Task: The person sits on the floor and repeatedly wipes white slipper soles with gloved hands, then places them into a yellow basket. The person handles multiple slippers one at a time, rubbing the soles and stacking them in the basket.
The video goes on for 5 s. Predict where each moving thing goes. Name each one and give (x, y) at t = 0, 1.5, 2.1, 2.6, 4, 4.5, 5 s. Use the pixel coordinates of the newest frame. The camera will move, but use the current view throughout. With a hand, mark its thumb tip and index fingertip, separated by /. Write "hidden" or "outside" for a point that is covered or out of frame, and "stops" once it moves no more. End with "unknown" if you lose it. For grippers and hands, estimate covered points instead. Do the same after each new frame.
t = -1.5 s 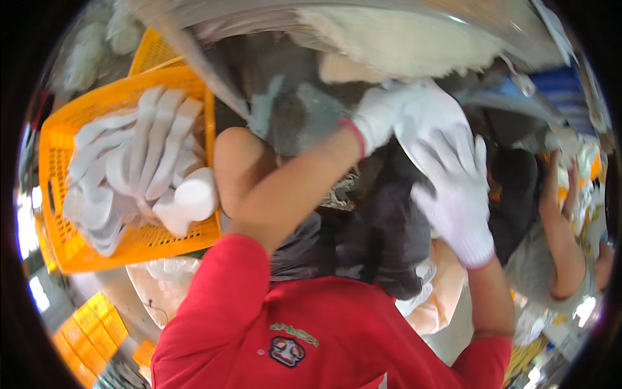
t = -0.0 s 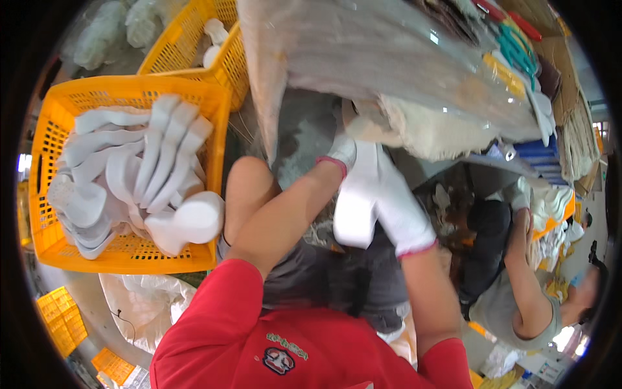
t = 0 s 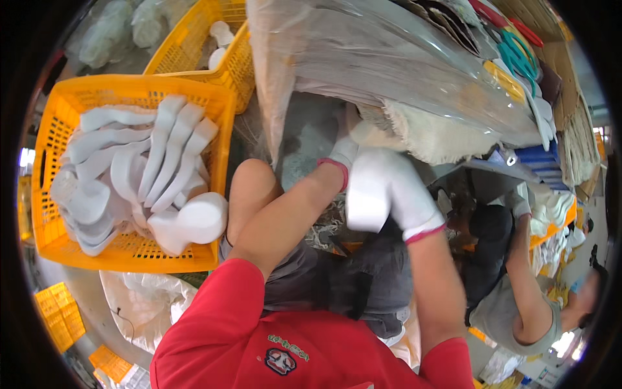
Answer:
white slipper sole: (369, 185) (364, 191) (378, 218) (381, 209) hidden hidden hidden
white slipper sole: (160, 144) (160, 144) (160, 144) (160, 144) (137, 155) (192, 162) (272, 252)
left hand: (364, 112)/(382, 115) (354, 142)/(373, 151) (345, 138)/(370, 137) (378, 165)/(377, 166) (145, 150)/(135, 155) (175, 160)/(175, 139) (339, 333)/(353, 322)
right hand: (365, 171)/(356, 160) (353, 231)/(365, 196) (386, 256)/(385, 235) (397, 265)/(402, 244) (187, 216)/(176, 186) (264, 269)/(260, 254) (338, 279)/(319, 253)

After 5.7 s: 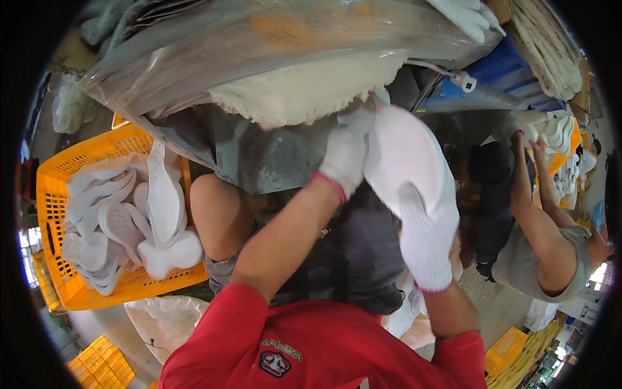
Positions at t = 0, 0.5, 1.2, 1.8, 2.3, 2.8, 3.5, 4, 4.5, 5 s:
white slipper sole: (410, 170) (334, 138) (394, 138) (341, 122) (370, 171) (313, 158) (316, 134) (335, 194) (329, 182) (314, 151)
left hand: (370, 117)/(371, 116) (312, 138)/(294, 129) (362, 106)/(364, 115) (324, 129)/(295, 116) (357, 117)/(355, 118) (283, 110)/(313, 108) (311, 126)/(311, 121) (313, 125)/(320, 123) (285, 120)/(335, 130) (281, 107)/(306, 106)
right hand: (407, 190)/(429, 160) (366, 110)/(363, 101) (387, 161)/(430, 128) (368, 111)/(375, 96) (358, 153)/(363, 120) (312, 186)/(294, 151) (300, 153)/(301, 132) (291, 164)/(297, 146) (308, 235)/(335, 194) (284, 180)/(315, 160)

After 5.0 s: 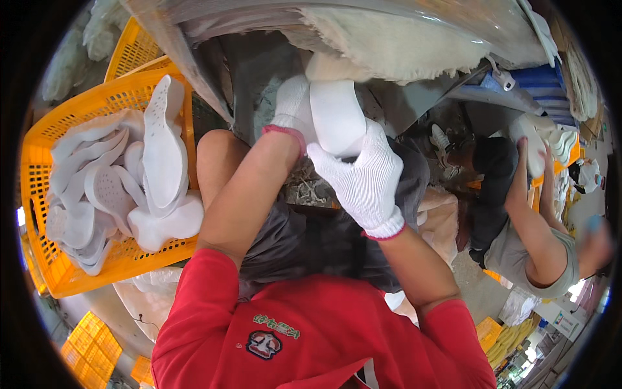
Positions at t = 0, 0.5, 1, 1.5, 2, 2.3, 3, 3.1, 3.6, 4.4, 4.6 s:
white slipper sole: (336, 117) (333, 110) (342, 127) (348, 127) (371, 165) (373, 167) hidden hidden hidden hidden hidden
white slipper sole: (164, 146) (164, 146) (164, 146) (164, 146) (164, 146) (164, 146) (164, 146) (143, 152) (105, 172) (123, 135) (168, 169)
white slipper sole: hidden hidden hidden hidden hidden hidden hidden hidden (126, 175) (157, 164) (157, 164)
left hand: (304, 66)/(328, 69) (324, 85)/(330, 86) (329, 80)/(348, 80) (339, 78)/(344, 78) (330, 80)/(348, 79) (335, 105)/(332, 106) (165, 193)/(153, 174) (174, 197)/(170, 181) (108, 202)/(99, 190) (122, 120)/(126, 123) (140, 161)/(156, 141)
right hand: (310, 144)/(344, 126) (311, 133)/(342, 115) (320, 124)/(336, 87) (344, 172)/(348, 149) (391, 206)/(382, 181) (394, 233)/(389, 216) (421, 210)/(419, 200) (402, 201)/(399, 185) (214, 250)/(203, 209) (301, 242)/(299, 209) (291, 258)/(291, 211)

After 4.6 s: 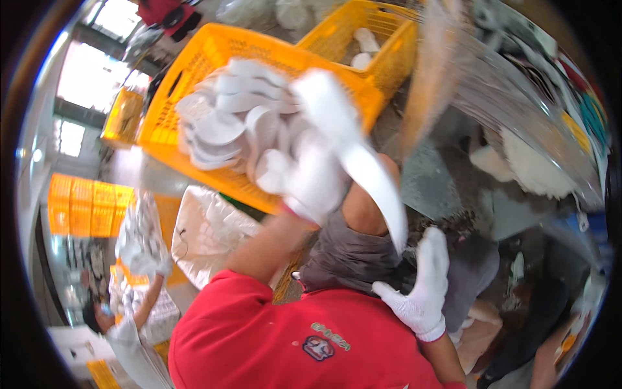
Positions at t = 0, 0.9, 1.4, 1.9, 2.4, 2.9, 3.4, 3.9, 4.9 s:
white slipper sole: (355, 156) (511, 224) (473, 208) (520, 241) (514, 198) (475, 216) (484, 226) (480, 190) (465, 228)
left hand: (350, 134)/(360, 130) (509, 190)/(512, 181) (473, 201)/(459, 173) (519, 197)/(509, 209) (510, 171)/(507, 172) (492, 208)/(483, 196) (491, 181)/(506, 198) (481, 163)/(489, 173) (467, 174)/(484, 196)
right hand: (395, 277)/(422, 243) (518, 231)/(532, 221) (525, 196)/(521, 198) (518, 250)/(544, 244) (520, 212)/(544, 207) (519, 195)/(522, 188) (481, 256)/(485, 233) (479, 200)/(484, 190) (445, 250)/(469, 233)

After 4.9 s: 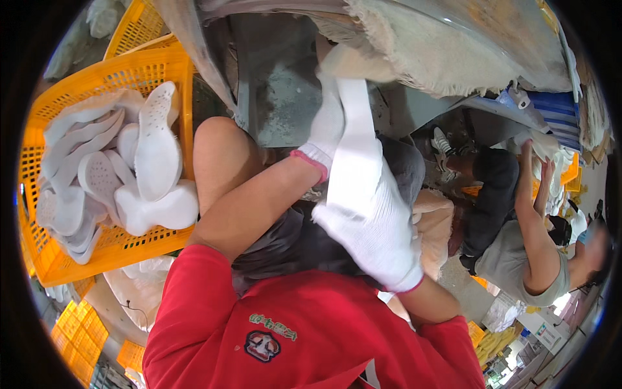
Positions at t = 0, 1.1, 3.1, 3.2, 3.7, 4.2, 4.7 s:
white slipper sole: (355, 146) (343, 97) (375, 162) (436, 207) hidden hidden hidden
white slipper sole: (157, 143) (157, 143) (157, 143) (157, 143) (157, 143) (147, 149) (384, 176)
left hand: (329, 82)/(362, 98) (302, 60)/(339, 60) (346, 95)/(348, 108) (365, 111)/(357, 127) (201, 182)/(191, 164) (162, 183)/(160, 164) (379, 229)/(379, 208)
right hand: (336, 198)/(358, 162) (320, 117)/(346, 96) (392, 228)/(396, 211) (415, 254)/(422, 242) (415, 262)/(408, 264) (379, 199)/(374, 182) (442, 222)/(439, 204)

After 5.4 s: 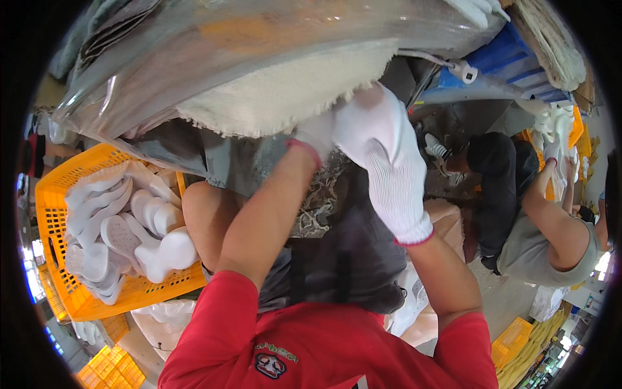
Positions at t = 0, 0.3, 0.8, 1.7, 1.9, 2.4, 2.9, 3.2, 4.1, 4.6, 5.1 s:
white slipper sole: (374, 126) (319, 140) (357, 178) (370, 107) (350, 99) (322, 151) (354, 147) (308, 135) (314, 191) (310, 152) (313, 172)
left hand: (341, 97)/(341, 88) (298, 142)/(280, 130) (342, 135)/(352, 132) (333, 84)/(341, 83) (322, 85)/(333, 86) (329, 135)/(321, 129) (334, 122)/(354, 121) (273, 101)/(298, 101) (274, 110)/(313, 109) (294, 117)/(315, 114) (272, 118)/(303, 111)
right hand: (372, 141)/(396, 101) (361, 107)/(352, 103) (346, 148)/(352, 129) (375, 125)/(411, 93) (363, 106)/(394, 81) (356, 91)/(361, 85) (377, 201)/(363, 177) (295, 154)/(284, 130) (289, 220)/(309, 171) (290, 184)/(305, 151) (283, 167)/(289, 137)

